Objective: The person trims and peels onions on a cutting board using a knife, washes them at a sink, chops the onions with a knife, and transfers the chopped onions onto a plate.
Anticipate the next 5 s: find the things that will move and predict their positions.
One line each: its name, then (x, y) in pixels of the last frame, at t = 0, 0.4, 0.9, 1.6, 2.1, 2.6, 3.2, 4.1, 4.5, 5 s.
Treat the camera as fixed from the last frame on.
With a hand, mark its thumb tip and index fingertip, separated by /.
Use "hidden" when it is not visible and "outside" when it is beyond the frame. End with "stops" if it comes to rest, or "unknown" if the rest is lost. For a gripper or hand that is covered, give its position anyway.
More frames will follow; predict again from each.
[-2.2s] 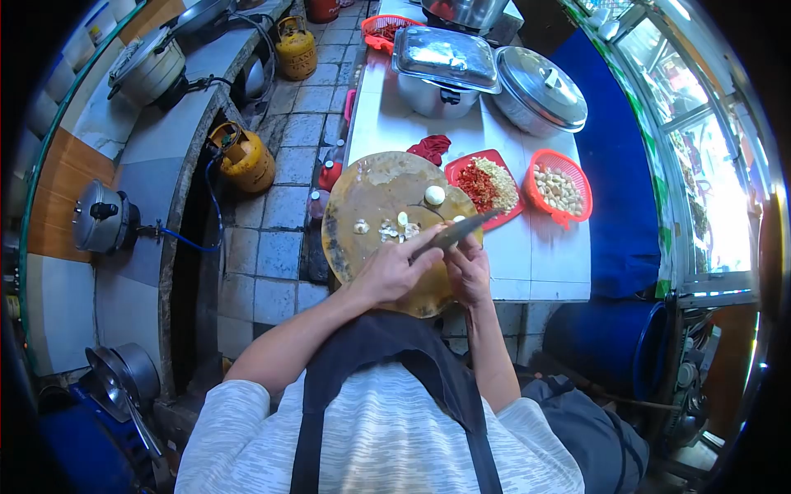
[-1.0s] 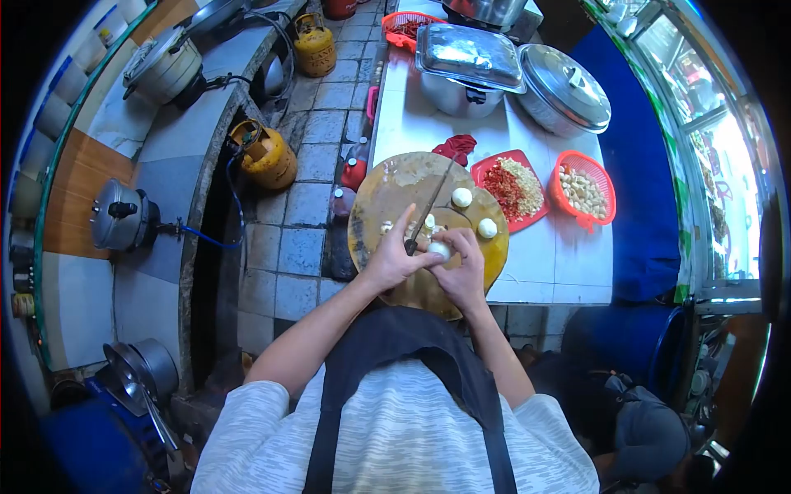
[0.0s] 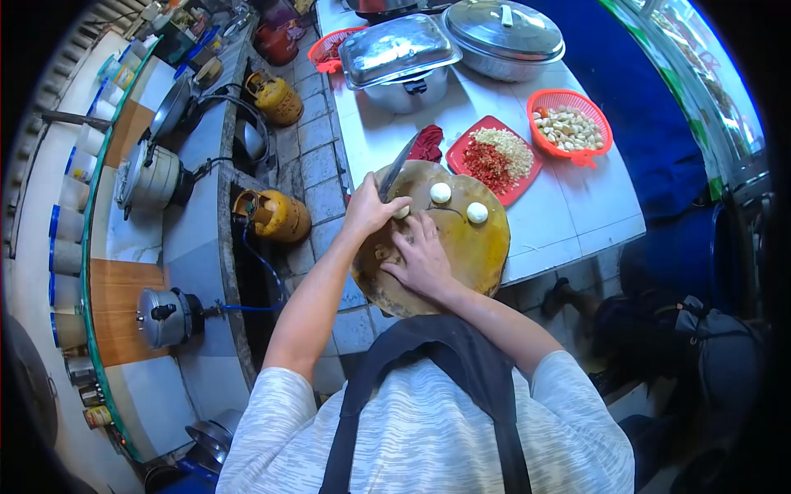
kitchen knife with dark handle: (392, 173) (335, 254) (423, 295) (453, 272) (514, 301) (548, 329) (487, 262) (458, 289) stops
small white onion: (400, 210) (399, 206) (399, 206) (399, 206) (399, 206) (399, 206) (399, 206) (491, 282) (535, 322) (526, 458)
small white onion: (440, 193) (440, 193) (440, 193) (440, 193) (440, 193) (440, 193) (440, 193) (513, 473) outside outside
small white onion: (477, 212) (477, 212) (477, 212) (477, 212) (477, 212) (477, 212) (477, 212) (524, 317) outside outside
bunch of onion peels and trimmings: (402, 247) (423, 260) hidden hidden (537, 365) (610, 378) hidden hidden hidden hidden
left hand: (400, 200)/(372, 175) (336, 263)/(336, 263) (420, 310)/(420, 301) (415, 287)/(417, 269) (480, 300)/(481, 288) (555, 343)/(554, 339) (471, 274)/(468, 267) (428, 199)/(429, 196) (538, 336)/(542, 327) (522, 462)/(526, 463)
right hand: (395, 255)/(400, 229) (409, 262)/(416, 237) (447, 248)/(459, 226) (547, 374)/(530, 383) (563, 372)/(563, 370) (612, 385)/(613, 381) (593, 293)/(599, 284) (539, 311)/(542, 305) outside outside

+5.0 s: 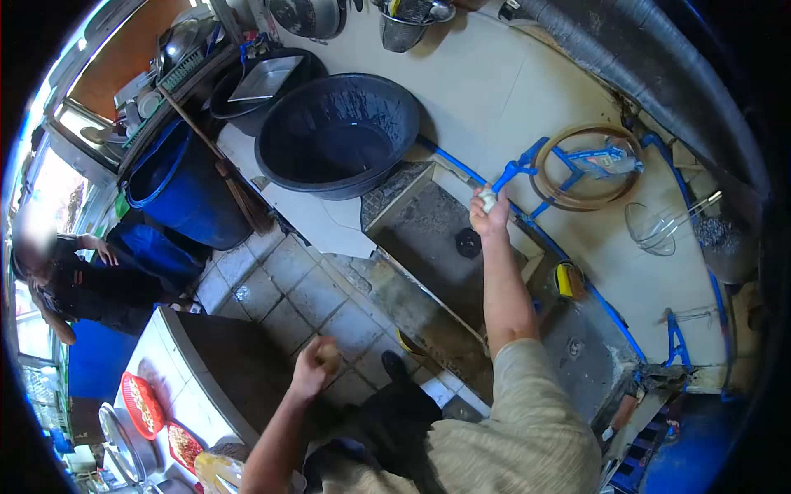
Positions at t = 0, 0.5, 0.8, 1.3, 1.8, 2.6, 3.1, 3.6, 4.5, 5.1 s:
kitchen knife with dark handle: (227, 485) (227, 485) (227, 485) (227, 485) (227, 485) outside outside outside outside outside
small white onion: (328, 354) (466, 220) hidden hidden hidden outside stops
small white onion: (486, 195) (490, 199) (518, 219) (488, 201) (377, 331) (215, 486) (219, 493) stops
small white onion: (488, 204) (492, 209) (513, 232) (487, 211) (536, 191) (219, 478) (214, 484) (223, 487) stops
left hand: (332, 357)/(335, 347) (471, 218)/(477, 209) (503, 207)/(504, 209) (480, 202)/(476, 203) (367, 291)/(363, 278) outside outside outside outside outside
right hand: (496, 186)/(490, 185) (503, 187)/(497, 184) (527, 210)/(523, 205) (494, 190)/(489, 187) (532, 178)/(532, 165) (223, 486)/(211, 484) (214, 488)/(202, 487) (186, 413)/(177, 417) (220, 490)/(215, 491) (222, 484)/(219, 488)

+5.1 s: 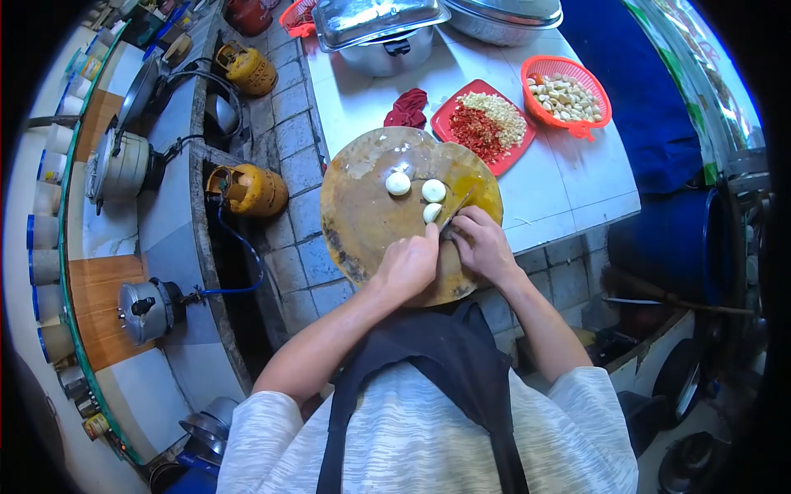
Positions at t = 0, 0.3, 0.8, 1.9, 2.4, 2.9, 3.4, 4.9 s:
kitchen knife with dark handle: (446, 222) (451, 215) (449, 222) (456, 211) (415, 204) (451, 233) (463, 214) (448, 232)
small white onion: (435, 215) (435, 213) (437, 214) (436, 212) (452, 211) (453, 222) (451, 218) (443, 226)
left hand: (422, 250)/(418, 244) (423, 246)/(419, 239) (431, 246)/(426, 237) (435, 237)/(428, 231) (408, 246)/(399, 239) (431, 261)/(426, 252) (437, 247)/(433, 240) (427, 259)/(419, 252)
right hand: (457, 232)/(453, 222) (458, 232)/(455, 224) (459, 236)/(457, 229) (457, 234)/(454, 225) (451, 228)/(460, 208) (468, 237)/(470, 224) (467, 237)/(465, 229) (468, 242)/(462, 234)

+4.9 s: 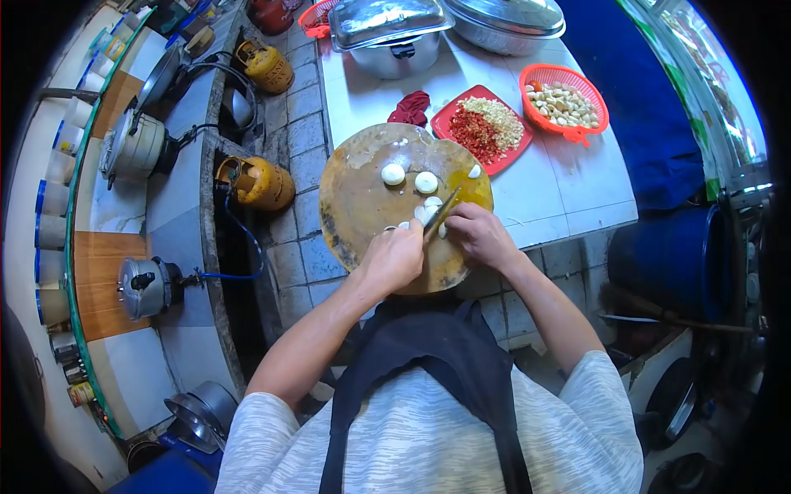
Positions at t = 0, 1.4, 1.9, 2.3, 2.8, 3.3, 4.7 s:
kitchen knife with dark handle: (436, 220) (393, 216) (420, 260) (427, 226) (424, 210) (438, 200) (451, 195)
small white onion: (426, 183) (426, 183) (464, 165) (448, 214) (440, 211) hidden hidden
small white onion: (433, 215) (413, 221) (419, 225) (416, 210) stops
left hand: (414, 245)/(408, 238) (383, 259)/(375, 254) (398, 289)/(391, 285) (408, 256)/(402, 248) (408, 239)/(403, 234) (422, 234)/(417, 226) (428, 228)/(421, 220)
right hand: (456, 232)/(450, 224) (423, 222)/(429, 194) (455, 178)/(460, 154) (452, 224)/(453, 206) (447, 217)/(445, 205) stops

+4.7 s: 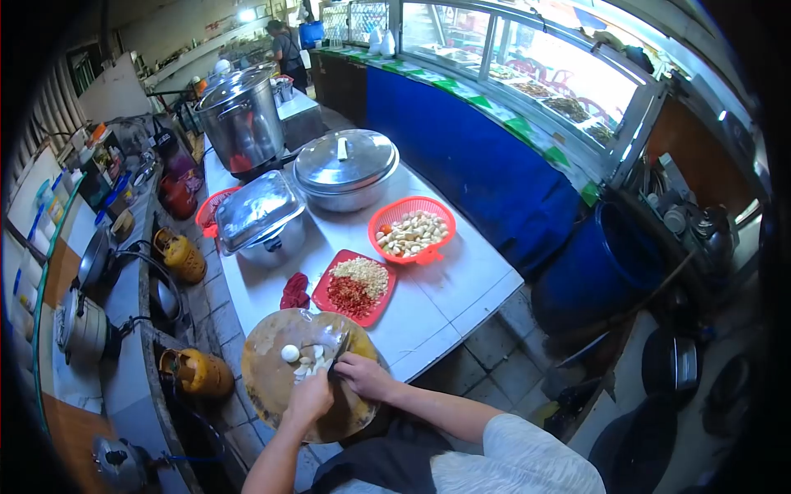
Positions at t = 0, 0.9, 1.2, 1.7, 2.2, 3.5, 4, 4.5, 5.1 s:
kitchen knife with dark handle: (336, 356) (295, 375) (295, 377) (301, 374) (324, 379) (336, 376) (322, 367) (273, 413) (309, 400)
small white onion: hidden (323, 365) (323, 368) (324, 372) (343, 378) (335, 374) (335, 376) (311, 386) (312, 376)
small white onion: (309, 363) (309, 363) (309, 363) (309, 363) (309, 363) (309, 363) (309, 363) (295, 392) (305, 386)
left hand: (327, 387)/(321, 382) (298, 402)/(295, 399) (300, 403)/(297, 394) (302, 402)/(300, 392) (327, 408)/(323, 401) (329, 402)/(324, 397) (319, 399)/(314, 399) (278, 429)/(276, 423) (317, 424)/(310, 415)
right hand: (343, 374)/(336, 369) (324, 371)/(316, 359) (321, 373)/(314, 360) (324, 377)/(316, 365) (353, 377)/(345, 369) (349, 387)/(343, 381) (337, 372)/(334, 359) (301, 399)/(296, 378) (302, 396)/(299, 382)

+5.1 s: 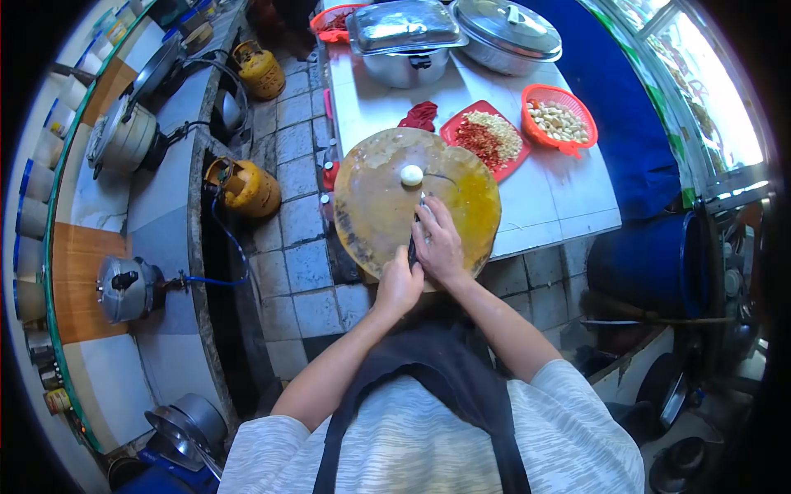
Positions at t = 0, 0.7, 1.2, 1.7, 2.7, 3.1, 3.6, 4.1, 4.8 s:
kitchen knife with dark handle: (415, 235) (490, 152) (400, 211) (415, 197) (418, 189) (431, 191) (438, 178) (440, 185) (429, 191)
small white onion: (412, 175) (412, 175) (412, 175) (420, 196) (434, 195) stops
small white onion: (420, 210) (480, 132) stops
small white onion: (419, 217) (484, 133) (484, 141) stops
left hand: (414, 265)/(407, 252) (493, 159)/(492, 158) (417, 234)/(405, 234) (407, 237)/(399, 234) (410, 225)/(403, 222) (421, 215)/(415, 211) (427, 217)/(420, 217) (431, 217)/(423, 214) (423, 225)/(415, 225)
right hand: (414, 227)/(418, 210) (477, 128)/(476, 124) (460, 141)/(458, 131) (427, 201)/(420, 185) (441, 198)/(433, 183) (442, 195)/(435, 186) (447, 198)/(441, 190) (450, 198)/(446, 192) (451, 203)/(446, 194)

